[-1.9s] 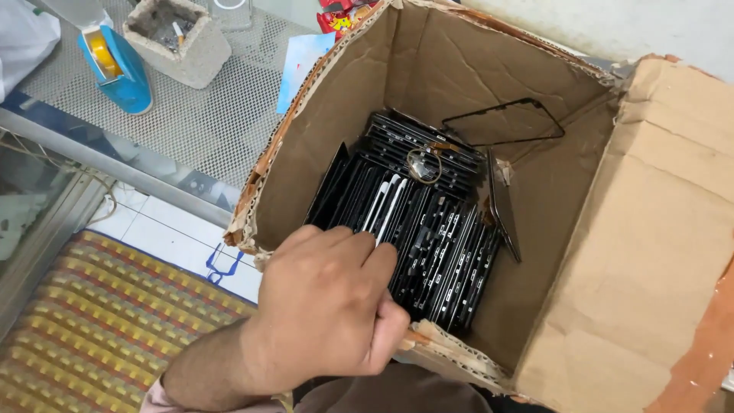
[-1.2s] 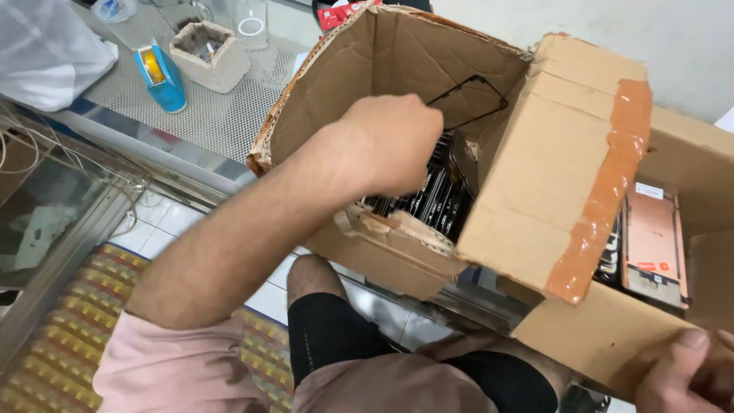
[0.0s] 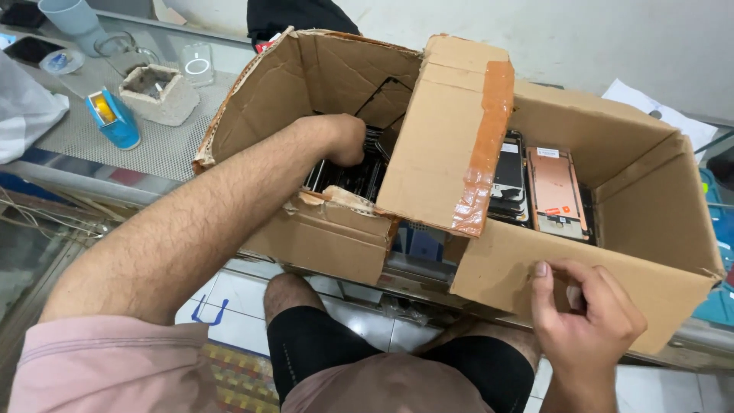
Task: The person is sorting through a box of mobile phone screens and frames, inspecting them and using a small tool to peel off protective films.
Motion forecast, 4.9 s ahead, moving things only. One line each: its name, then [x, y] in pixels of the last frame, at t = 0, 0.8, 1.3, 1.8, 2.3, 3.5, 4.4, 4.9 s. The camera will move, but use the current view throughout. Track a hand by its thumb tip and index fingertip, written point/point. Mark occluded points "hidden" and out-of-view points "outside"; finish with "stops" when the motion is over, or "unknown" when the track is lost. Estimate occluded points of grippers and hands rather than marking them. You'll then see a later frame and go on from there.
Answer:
black phone screen with orange flex cable: hidden hidden [336, 131] [342, 145] [344, 148] [391, 73] [395, 82] [384, 108]
black phone screen with orange flex cable: hidden hidden hidden hidden hidden [381, 82] [390, 83] [379, 108]
thin flat metal pry tool: [575, 298] [572, 303] [566, 302] [564, 305] [566, 307] [475, 36] [454, 64] [445, 84]
left hand: [355, 153]/[347, 155] [346, 140]/[341, 140] [319, 110]/[311, 107] [335, 125]/[338, 125] [343, 132]/[334, 134] [387, 29]/[362, 56] [394, 100]/[405, 38] [392, 110]/[412, 91]
right hand: [544, 261]/[552, 269] [547, 263]/[550, 271] [542, 261]/[548, 269] [542, 261]/[548, 271] [544, 263]/[550, 271] [411, 83]/[462, 17] [378, 114]/[403, 35] [374, 106]/[401, 71]

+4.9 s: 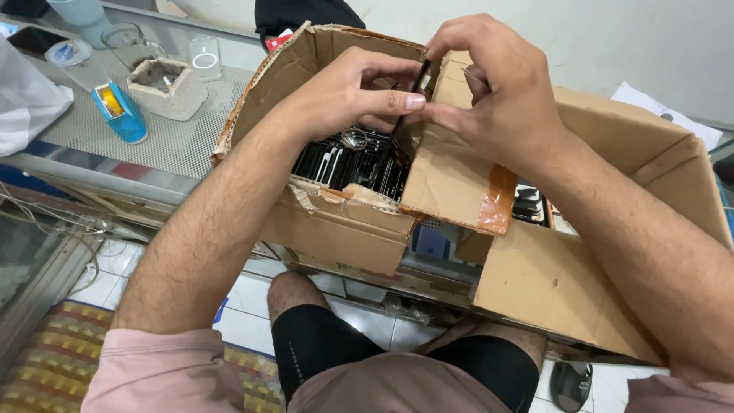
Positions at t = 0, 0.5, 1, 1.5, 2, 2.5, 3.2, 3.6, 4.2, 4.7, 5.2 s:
black phone screen with orange flex cable: [412, 101] [396, 121] [454, 113] [537, 176] [551, 169] [553, 166] [557, 165] [555, 132] [547, 106] [574, 125] [559, 116]
black phone screen with orange flex cable: [408, 101] [388, 127] [350, 72] [371, 138] [358, 99] [369, 115] [366, 171] stops
thin flat metal pry tool: [476, 78] [479, 94] [575, 179] [615, 337] [617, 318] [616, 307] [611, 327] [595, 321] [631, 204] [646, 181] [644, 190]
left hand: [421, 103]/[437, 85] [411, 108]/[427, 93] [350, 28]/[382, 33] [381, 160]/[345, 155] [377, 33]/[401, 90] [394, 71]/[409, 122] [377, 153]/[353, 125] [578, 199]/[582, 209] [524, 157]/[524, 155] [527, 173]/[512, 180] [530, 162]/[518, 175]
right hand: [402, 99]/[433, 64] [406, 118]/[431, 82] [523, 118]/[528, 135] [607, 259]/[602, 257] [608, 250]/[607, 241] [604, 236]/[605, 238] [609, 254]/[608, 251] [578, 251]/[587, 240] [560, 198]/[564, 163] [578, 205]/[553, 182] [573, 204]/[562, 175]

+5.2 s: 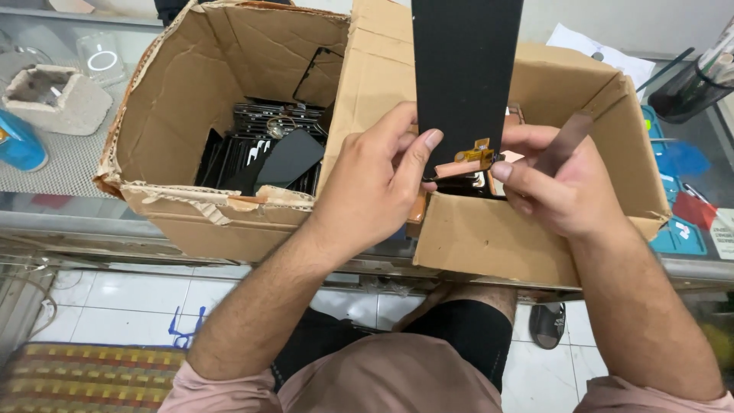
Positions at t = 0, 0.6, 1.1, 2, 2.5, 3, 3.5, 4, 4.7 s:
black phone screen with orange flex cable: [464, 78] [488, 83] [431, 98] [438, 104] [456, 109] [460, 120] [461, 121] [431, 95] [431, 93]
thin flat metal pry tool: [563, 145] [580, 194] [511, 299] [489, 295] [573, 199] [682, 74] [528, 213] [436, 279] [428, 318]
left hand: [433, 136]/[426, 152] [436, 140]/[437, 91] [428, 167]/[469, 127] [379, 127]/[454, 126] [389, 130]/[462, 186] [401, 137]/[467, 175] [404, 140]/[462, 184] [373, 113]/[449, 149] [370, 110]/[453, 161]
right hand: [498, 169]/[485, 140] [506, 176]/[511, 148] [415, 256]/[464, 205] [417, 237]/[449, 203] [654, 133]/[673, 100] [574, 34]/[580, 38] [517, 133]/[515, 132] [433, 230]/[418, 215] [419, 273]/[409, 249]

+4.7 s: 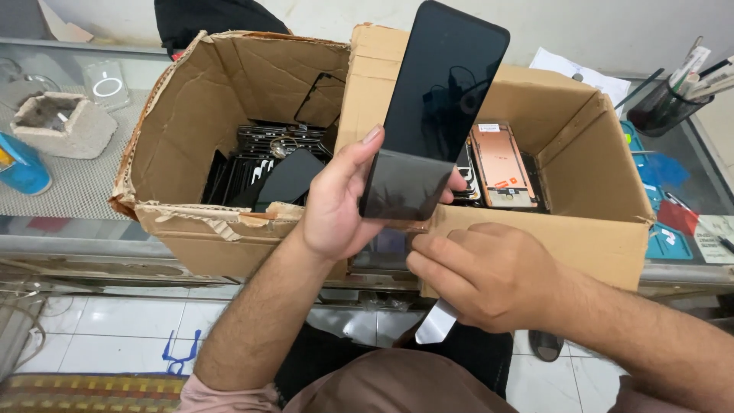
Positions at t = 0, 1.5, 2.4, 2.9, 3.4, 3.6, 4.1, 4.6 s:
black phone screen with orange flex cable: [434, 112] [452, 111] [462, 115] [467, 119] [473, 121] [470, 125] [465, 129] [473, 139]
thin flat metal pry tool: [437, 322] [590, 181] [563, 198] [562, 202] [558, 192] [557, 194] [564, 202] [569, 202]
left hand: [377, 129]/[454, 174] [437, 166]/[423, 108] [448, 205]/[417, 104] [451, 210]/[423, 105] [433, 188]/[441, 128] [430, 185]/[458, 134] [428, 195]/[464, 164] [446, 194]/[458, 181]
right hand: [426, 279]/[415, 258] [528, 191]/[507, 169] [489, 202]/[490, 173] [500, 206]/[484, 176] [505, 187]/[487, 182] [506, 188]/[489, 179] [508, 196]/[495, 182] [506, 194]/[498, 184]

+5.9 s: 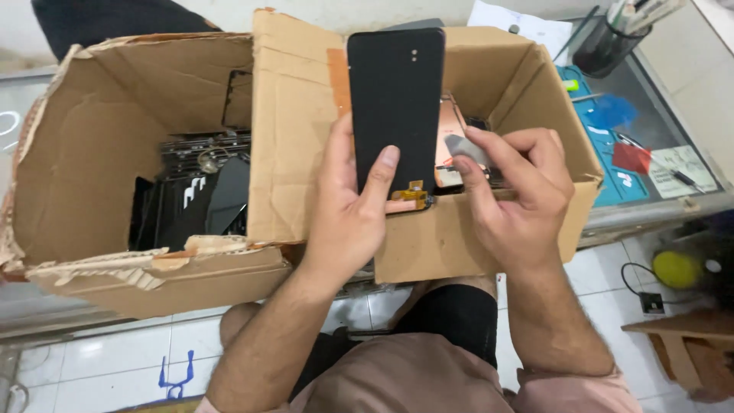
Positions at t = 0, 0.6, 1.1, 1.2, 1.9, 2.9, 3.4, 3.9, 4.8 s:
black phone screen with orange flex cable: [396, 117] [400, 119] [404, 124] [405, 125] [412, 128] [406, 133] [486, 87] [495, 122] hidden
thin flat metal pry tool: [466, 151] [460, 160] [461, 166] [461, 168] [459, 172] [550, 172] [591, 85] [503, 105] hidden
left hand: [393, 150]/[379, 110] [392, 150]/[380, 109] [398, 155]/[386, 115] [397, 158]/[385, 116] [401, 160]/[391, 120] [398, 155]/[380, 116] [450, 166]/[398, 71] [206, 179]/[203, 190] [114, 146]/[102, 156]
right hand: [461, 150]/[472, 130] [455, 164]/[467, 143] [454, 168]/[465, 150] [454, 168]/[463, 150] [451, 175]/[460, 156] [535, 182]/[541, 162] [520, 88]/[529, 116] [505, 123]/[536, 132] [540, 180]/[544, 167]

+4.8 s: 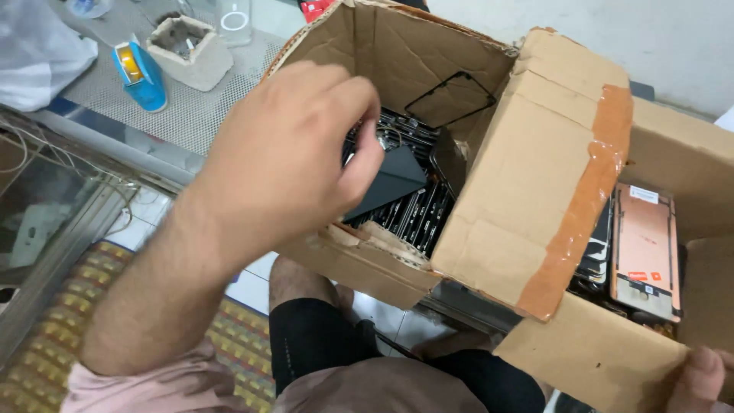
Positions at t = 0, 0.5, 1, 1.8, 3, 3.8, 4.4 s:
black phone screen with orange flex cable: [388, 181] [383, 184] [380, 154] [446, 176] [627, 371] [604, 364] [673, 327]
thin flat metal pry tool: hidden hidden hidden [692, 397] outside outside outside
left hand: [371, 127]/[355, 130] [409, 201]/[395, 151] [409, 181]/[389, 120] [530, 102]/[530, 206] outside outside outside/[642, 227]
right hand: [721, 350]/[733, 339] [684, 336]/[681, 336] [693, 334]/[702, 343] [694, 341]/[700, 351] [718, 367]/outside [714, 357]/[709, 345] outside

